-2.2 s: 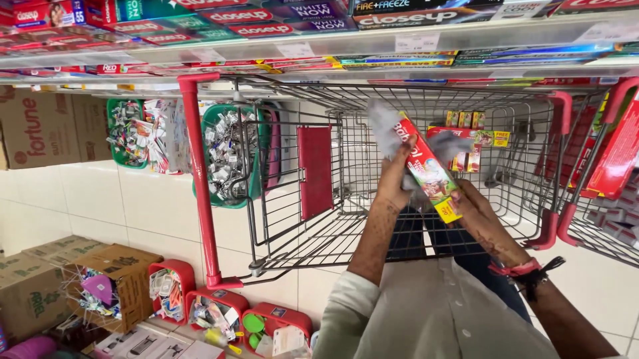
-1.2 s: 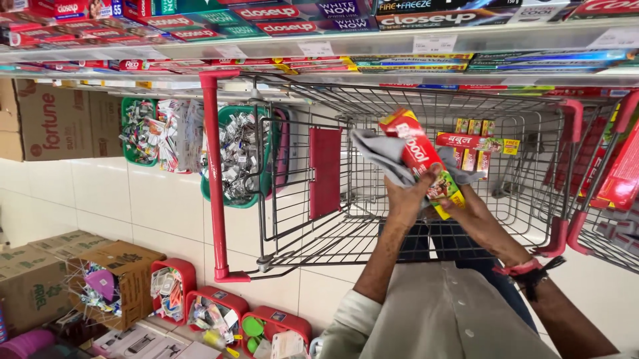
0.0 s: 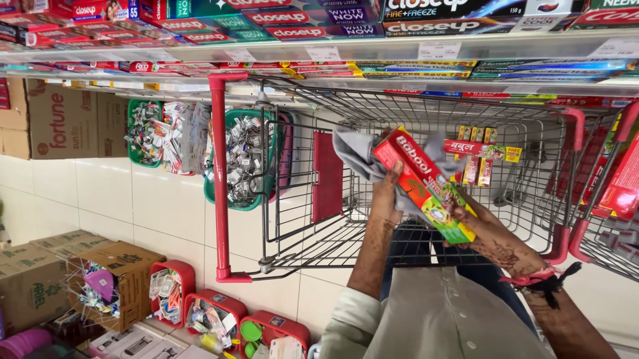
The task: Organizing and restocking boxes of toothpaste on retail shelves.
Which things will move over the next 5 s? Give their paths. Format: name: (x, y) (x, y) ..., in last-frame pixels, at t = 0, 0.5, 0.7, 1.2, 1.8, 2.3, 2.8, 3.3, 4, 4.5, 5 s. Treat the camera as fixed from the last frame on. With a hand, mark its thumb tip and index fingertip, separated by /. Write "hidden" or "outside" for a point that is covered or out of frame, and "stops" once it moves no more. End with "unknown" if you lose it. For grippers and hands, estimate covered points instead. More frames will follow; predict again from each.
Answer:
grey cloth: (364, 158) (399, 178) (377, 163) (486, 198) (404, 158) (444, 210) (401, 186) (378, 166) (381, 176) (385, 179) (419, 169)
red Babool toothpaste box: (423, 185) (425, 170) (428, 176) (438, 154) (431, 202) (417, 172) (404, 189) (426, 197) (431, 193) (431, 184) (426, 173)
left hand: (399, 165)/(405, 152) (452, 203)/(444, 180) (424, 179)/(418, 162) (465, 215)/(455, 179) (394, 164)/(381, 150) (453, 231)/(443, 196) (411, 192)/(405, 176) (378, 159)/(372, 150) (371, 165)/(376, 164) (376, 164)/(370, 156) (422, 178)/(422, 165)
right hand: (459, 209)/(452, 191) (461, 187)/(451, 182) (457, 198)/(460, 179) (463, 200)/(455, 193) (459, 210)/(439, 210) (451, 230)/(446, 209) (439, 202)/(427, 205) (453, 217)/(453, 189) (447, 221)/(458, 186) (450, 210)/(458, 182) (447, 202)/(440, 175)

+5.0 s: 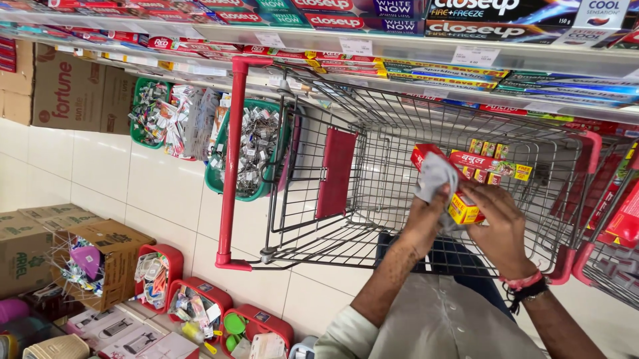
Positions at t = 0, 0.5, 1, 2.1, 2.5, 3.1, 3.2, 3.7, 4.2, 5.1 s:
grey cloth: (437, 179) (453, 192) (422, 174) (440, 194) (410, 165) (447, 213) (447, 213) (448, 212) (423, 183) (401, 196)
red Babool toothpaste box: (446, 184) (446, 179) (450, 193) (447, 190) (443, 201) (448, 197) (448, 197) (451, 195) (451, 213) (462, 201)
left hand: (441, 189)/(441, 175) (461, 206)/(459, 190) (432, 166)/(427, 161) (455, 189)/(452, 184) (426, 158)/(408, 163) (467, 221)/(448, 199) (467, 223)/(451, 201) (463, 213)/(452, 197) (433, 172)/(418, 170) (395, 163)/(407, 162)
right hand: (466, 215)/(464, 187) (478, 211)/(474, 178) (470, 226)/(463, 218) (478, 219)/(458, 201) (475, 236)/(457, 221) (487, 231)/(465, 207) (486, 232)/(465, 209) (485, 233)/(470, 206) (484, 246)/(465, 224) (489, 233)/(496, 217)

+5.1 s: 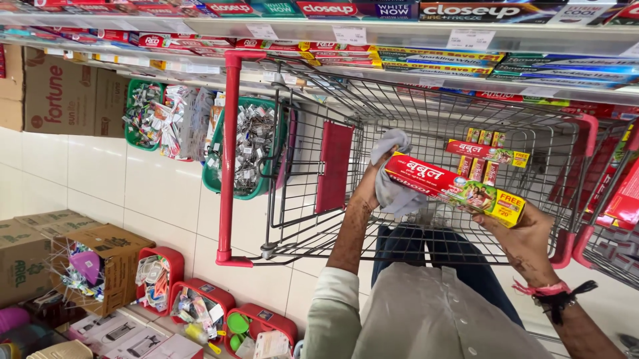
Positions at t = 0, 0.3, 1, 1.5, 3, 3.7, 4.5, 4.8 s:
grey cloth: (394, 184) (395, 188) (367, 164) hidden hidden hidden hidden hidden
red Babool toothpaste box: (453, 187) (454, 186) (450, 182) (462, 157) outside outside outside outside
left hand: (387, 152)/(399, 151) (391, 159)/(395, 150) (387, 175)/(384, 159) (387, 159)/(376, 133) unknown
right hand: (480, 217)/(486, 201) (481, 211)/(485, 195) (483, 196)/(494, 169) (513, 174)/(550, 129) outside unknown

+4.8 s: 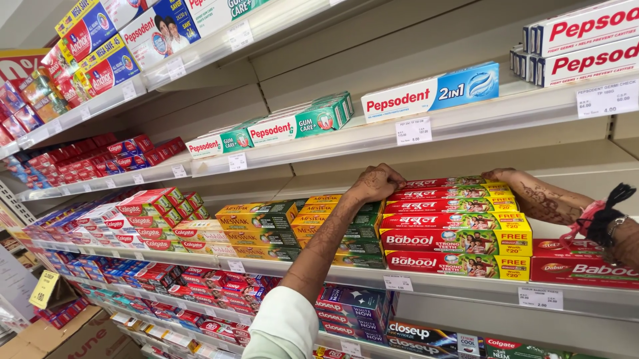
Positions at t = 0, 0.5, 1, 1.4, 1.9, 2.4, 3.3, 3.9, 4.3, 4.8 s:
left hand: (399, 185)/(405, 184) (400, 186)/(404, 185) (410, 181)/(404, 188) (416, 192)/(410, 188) (425, 344)/(425, 315) outside outside outside outside outside
right hand: (492, 178)/(476, 190) (488, 163)/(489, 174) (497, 160)/(486, 172) (491, 165)/(481, 181) (553, 239)/(554, 225) outside outside outside outside outside

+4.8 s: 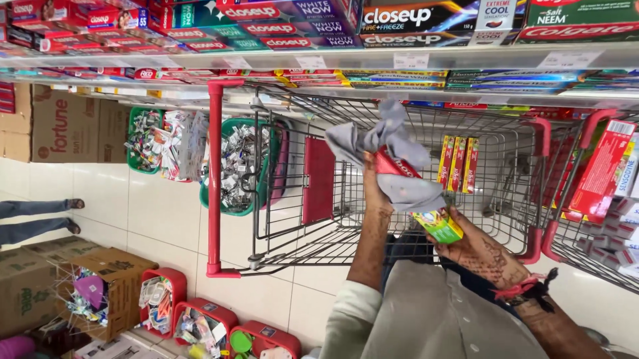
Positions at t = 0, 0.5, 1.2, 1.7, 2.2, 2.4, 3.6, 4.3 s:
grey cloth: (387, 155) (421, 194) (399, 165) (395, 172) hidden hidden hidden hidden
red Babool toothpaste box: (419, 197) (422, 170) (437, 200) (438, 200) (470, 157) (485, 120) outside hidden
left hand: (367, 159)/(388, 149) (478, 210)/(450, 187) (377, 151)/(387, 154) (378, 164)/(390, 173) (391, 154)/(394, 130) (391, 124)/(385, 93) outside outside
right hand: (455, 211)/(433, 218) (467, 201)/(453, 199) (468, 219)/(483, 200) (486, 201)/(483, 190) (512, 167)/(519, 141) (534, 140)/(550, 101) unknown

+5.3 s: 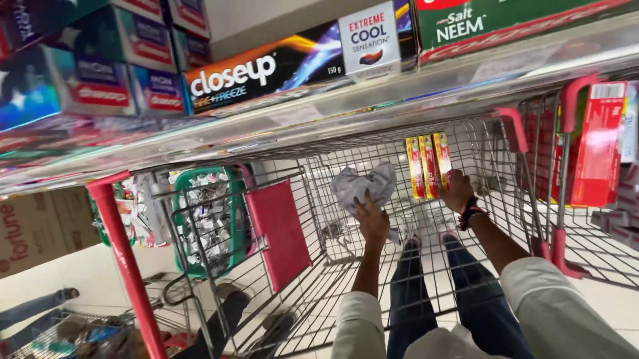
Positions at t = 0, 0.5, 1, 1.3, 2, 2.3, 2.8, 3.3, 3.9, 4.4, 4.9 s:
grey cloth: (361, 187) (367, 196) (414, 208) (405, 190) (392, 217) (378, 218) (469, 250) (412, 194) (441, 245) (434, 273) (421, 281)
red Babool toothpaste box: (442, 163) (446, 161) (429, 233) (426, 237) (425, 254) (424, 259) (438, 211) (436, 245) (455, 202) (480, 202) (425, 216)
left hand: (384, 213)/(363, 191) (386, 194)/(380, 195) (421, 204)/(380, 186) (390, 187)/(379, 173) (389, 206)/(385, 193) (358, 205)/(380, 193) (473, 281)/(450, 236) (409, 198)/(384, 168) (433, 233)/(430, 219) (429, 254)/(429, 244) (405, 255)/(401, 224)
right hand: (437, 189)/(449, 175) (452, 183)/(448, 178) (431, 260)/(437, 226) (432, 285)/(436, 258) (441, 284)/(433, 251) (450, 292)/(445, 251) (472, 245)/(456, 223) (450, 264)/(446, 231) (474, 233)/(454, 218) (492, 227)/(464, 213) (470, 233)/(519, 181)

